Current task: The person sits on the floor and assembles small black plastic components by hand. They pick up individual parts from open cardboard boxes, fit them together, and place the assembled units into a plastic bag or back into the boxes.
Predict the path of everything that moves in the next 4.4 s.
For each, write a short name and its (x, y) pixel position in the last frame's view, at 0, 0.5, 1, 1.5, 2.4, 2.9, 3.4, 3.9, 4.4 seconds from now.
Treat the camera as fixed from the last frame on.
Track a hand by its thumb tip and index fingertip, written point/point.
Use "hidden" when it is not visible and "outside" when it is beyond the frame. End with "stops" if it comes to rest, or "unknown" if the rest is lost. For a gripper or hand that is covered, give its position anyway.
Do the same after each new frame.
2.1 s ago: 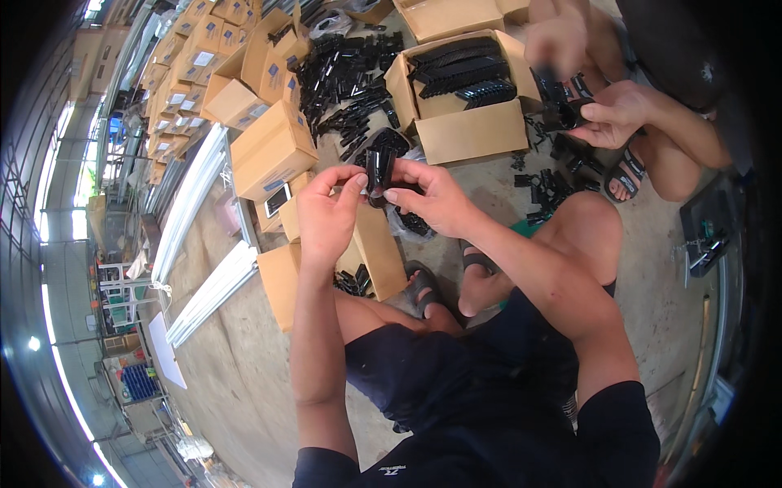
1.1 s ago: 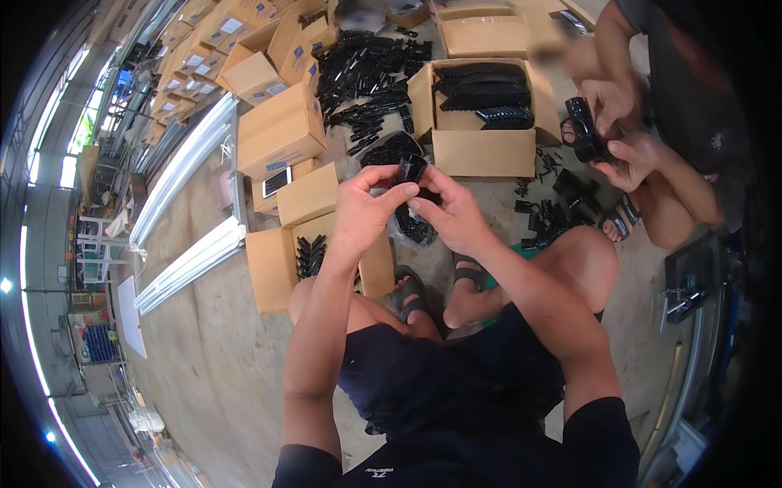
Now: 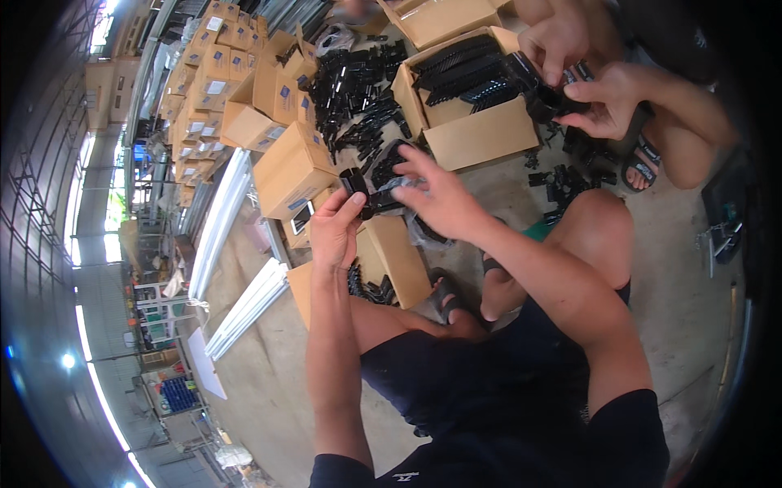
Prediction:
black T-shaped pipe joint: (363, 196) (359, 203) (384, 215) (390, 214) (384, 211) (356, 210) (393, 212) (385, 207) (385, 206)
left hand: (359, 197)/(360, 186) (364, 210)/(349, 193) (384, 233)/(371, 206) (389, 228)/(375, 203) (375, 219)/(367, 203) (345, 211)/(338, 197) (396, 219)/(371, 204) (389, 215)/(331, 187) (394, 216)/(327, 192)
right hand: (400, 194)/(405, 151) (392, 391)/(366, 383) (399, 238)/(389, 199) (398, 227)/(390, 196) (397, 191)/(391, 174) (415, 193)/(410, 190) (403, 205)/(394, 180) (415, 192)/(409, 180) (403, 218)/(387, 184)

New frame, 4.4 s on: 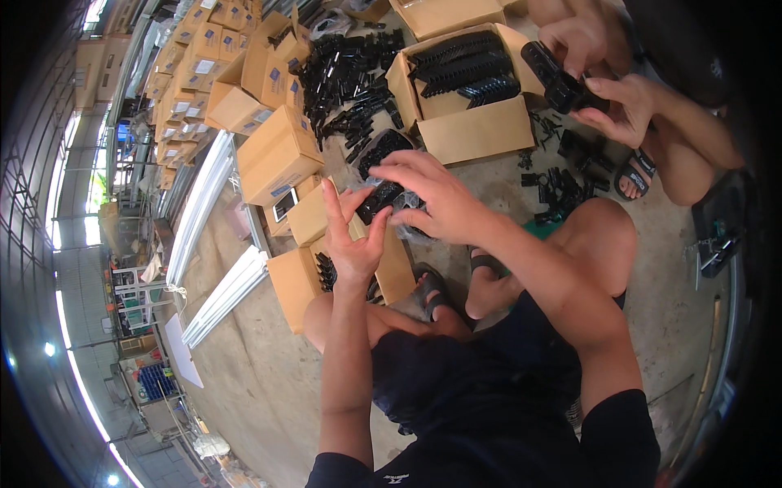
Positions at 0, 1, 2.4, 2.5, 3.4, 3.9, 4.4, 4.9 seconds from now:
black T-shaped pipe joint: (380, 200) (391, 204) (388, 199) (387, 199) (370, 207) (307, 220) (306, 222) (316, 215)
left hand: (387, 211)/(319, 181) (395, 218)/(338, 180) (392, 214)/(349, 182) (390, 213)/(351, 187) (364, 210)/(348, 200) (290, 223)/(290, 218) (286, 225)/(291, 217) (297, 219)/(300, 213)
right hand: (398, 214)/(383, 177) (399, 227)/(381, 180) (399, 219)/(382, 173) (398, 219)/(382, 172) (409, 183)/(412, 150) (434, 201)/(439, 199) (426, 230)/(427, 225) (423, 227)/(427, 225)

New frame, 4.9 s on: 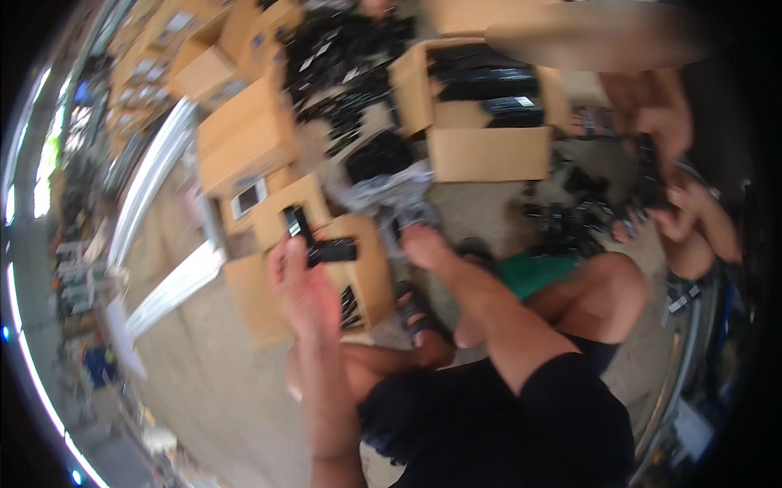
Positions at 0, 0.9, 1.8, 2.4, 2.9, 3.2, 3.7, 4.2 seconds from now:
black T-shaped pipe joint: (313, 243) (365, 223) (379, 233) (389, 232) (382, 233) (375, 233) (381, 225) (377, 225)
small black bolt: hidden (436, 223) (434, 222) (435, 218) (428, 224) (417, 221) (427, 221) (428, 223)
left hand: (287, 247)/(290, 237) (371, 231)/(353, 226) (363, 230)/(352, 217) (375, 234)/(364, 220) (369, 238)/(360, 224) (362, 239)/(353, 224) (367, 229)/(360, 219) (365, 232)/(356, 217)
right hand: (408, 243)/(411, 240) (441, 229)/(442, 224) (443, 227)/(435, 216) (442, 226)/(435, 214) (436, 231)/(428, 218) (426, 232)/(421, 220) (436, 230)/(429, 222) (433, 235)/(429, 225)

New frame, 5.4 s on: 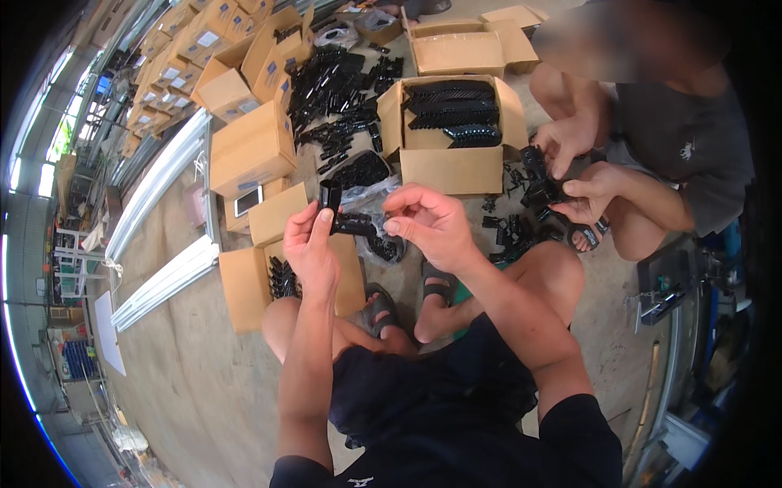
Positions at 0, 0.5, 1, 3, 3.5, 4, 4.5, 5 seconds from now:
black T-shaped pipe joint: (340, 216) (334, 215) (330, 217) (345, 216) (343, 218) (353, 215) (353, 206) (354, 207)
small black bolt: (385, 218) (408, 179) (418, 176) (408, 167) (406, 169) (361, 205) (362, 205) hidden
left hand: (324, 214)/(316, 204) (323, 216)/(316, 205) (319, 218)/(312, 208) (330, 214)/(325, 204) (328, 216)/(323, 205) (339, 214)/(330, 204) (347, 213)/(336, 202) (350, 218)/(340, 206)
right hand: (391, 225)/(387, 207) (414, 186)/(407, 174) (429, 177)/(417, 168) (420, 172)/(412, 164) (417, 177)/(410, 165) (368, 207)/(367, 200) (364, 208)/(362, 203) (367, 215)/(366, 210)

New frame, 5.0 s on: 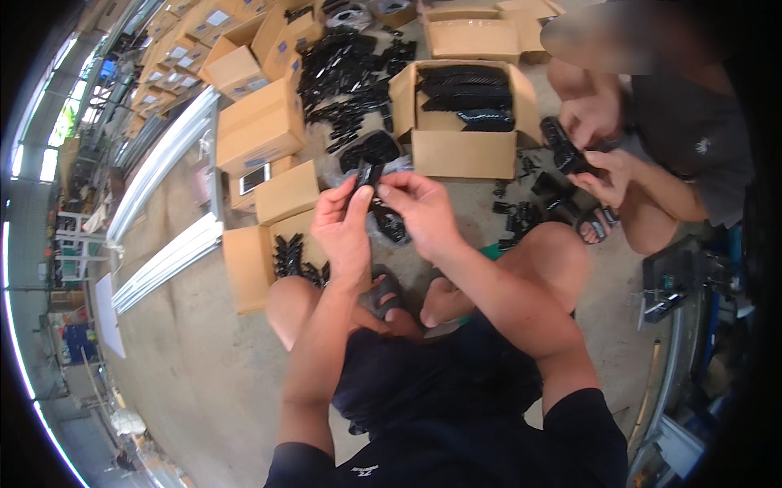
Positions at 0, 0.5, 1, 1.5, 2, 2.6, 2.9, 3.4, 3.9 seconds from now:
black T-shaped pipe joint: (368, 181) (341, 193) (331, 194) (345, 191) (344, 198) (346, 189) (346, 191) (350, 188) (343, 193)
left hand: (363, 191)/(353, 180) (332, 200)/(324, 189) (323, 201)/(318, 193) (336, 196)/(329, 187) (326, 197)/(327, 189) (336, 195)/(331, 187) (336, 196)/(330, 187) (339, 196)/(335, 189) (333, 200)/(327, 190)
right hand: (381, 189)/(380, 184) (352, 198)/(354, 190) (344, 197)/(344, 195) (354, 194)/(353, 191) (353, 193)/(352, 191) (357, 191)/(359, 194) stops

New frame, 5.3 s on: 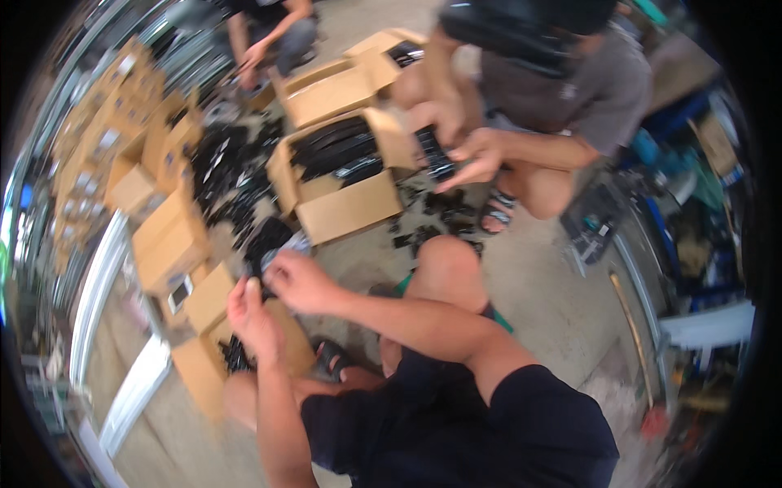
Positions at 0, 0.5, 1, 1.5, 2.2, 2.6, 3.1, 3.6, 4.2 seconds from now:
black T-shaped pipe joint: (257, 273) (263, 277) (270, 272) (263, 276) (301, 263) hidden hidden hidden hidden
left hand: (252, 285)/(245, 276) (250, 283)/(245, 276) (262, 281)/(254, 274) (258, 284)/(252, 274) (278, 267)/(277, 258) (304, 282)/(306, 272) (312, 310)/(302, 298) (335, 322)/(324, 305) (329, 324)/(317, 315)
right hand: (271, 275)/(275, 274) (273, 291)/(273, 279) (279, 281)/(282, 274) (275, 278)/(280, 274) (311, 274)/(310, 260) (395, 255)/(396, 253) (335, 284)/(343, 274) (347, 183)/(347, 184) (342, 180)/(335, 172)

